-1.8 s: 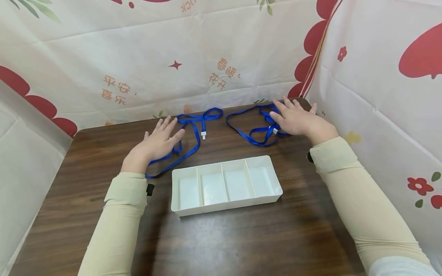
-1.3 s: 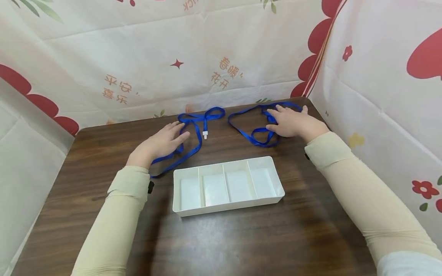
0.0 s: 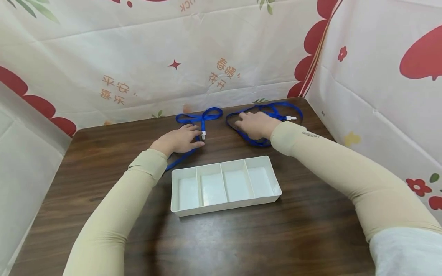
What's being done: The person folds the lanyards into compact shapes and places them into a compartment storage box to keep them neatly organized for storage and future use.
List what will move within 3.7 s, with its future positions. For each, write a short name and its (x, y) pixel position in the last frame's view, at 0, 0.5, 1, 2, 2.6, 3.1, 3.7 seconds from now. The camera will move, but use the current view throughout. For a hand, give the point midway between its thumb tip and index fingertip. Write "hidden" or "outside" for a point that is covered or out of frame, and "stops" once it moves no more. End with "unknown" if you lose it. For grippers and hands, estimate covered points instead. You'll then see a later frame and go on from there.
blue lanyard with white clip: (266, 120) (261, 124) (262, 124) (250, 131) (239, 125) (246, 116) (244, 72)
left hand: (210, 139) (209, 137) (206, 139) (225, 132) (227, 118) (215, 107) (198, 86)
right hand: (249, 128) (283, 131) (287, 132) (259, 118) (240, 112) (241, 102) (258, 73)

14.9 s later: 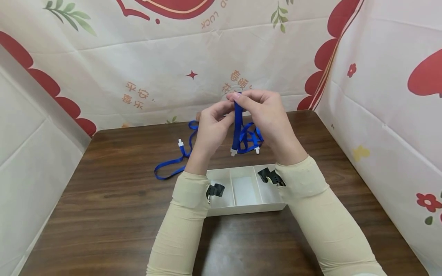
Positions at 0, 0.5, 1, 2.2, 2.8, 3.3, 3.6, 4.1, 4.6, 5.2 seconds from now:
blue lanyard with white clip: (238, 123) (237, 122) (235, 124) (239, 120) (238, 119) (239, 120) (241, 120) (236, 117) (231, 116) (227, 118)
left hand: (246, 107) (242, 108) (242, 112) (251, 122) (249, 126) (252, 127) (254, 128) (248, 121) (245, 114) (236, 107)
right hand: (237, 97) (236, 96) (236, 100) (238, 93) (236, 94) (239, 92) (242, 90) (251, 98) (252, 140) (266, 126)

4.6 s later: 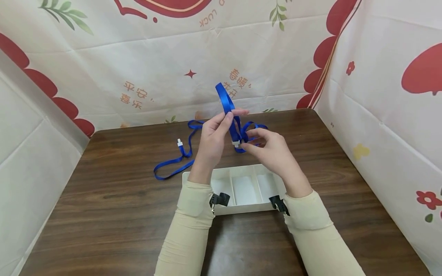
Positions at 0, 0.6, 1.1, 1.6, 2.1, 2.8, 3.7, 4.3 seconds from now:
left hand: (244, 113) (235, 106) (238, 107) (238, 105) (235, 106) (238, 109) (228, 105) (228, 105)
right hand: (252, 139) (265, 125) (273, 123) (270, 121) (275, 117) (271, 131) (264, 131) (255, 144)

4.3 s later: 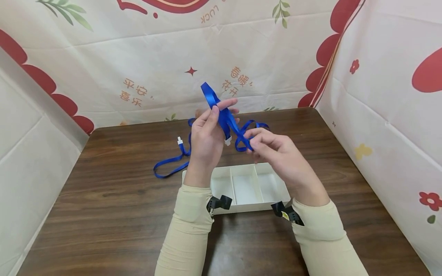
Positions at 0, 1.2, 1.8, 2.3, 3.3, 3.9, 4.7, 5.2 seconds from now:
blue lanyard with white clip: (225, 116) (223, 114) (219, 113) (221, 114) (219, 112) (221, 112) (224, 113) (216, 107)
left hand: (230, 103) (226, 102) (222, 102) (224, 104) (223, 99) (228, 102) (231, 102) (225, 92)
right hand: (257, 144) (255, 142) (255, 144) (261, 137) (254, 143) (246, 145) (240, 144) (242, 145)

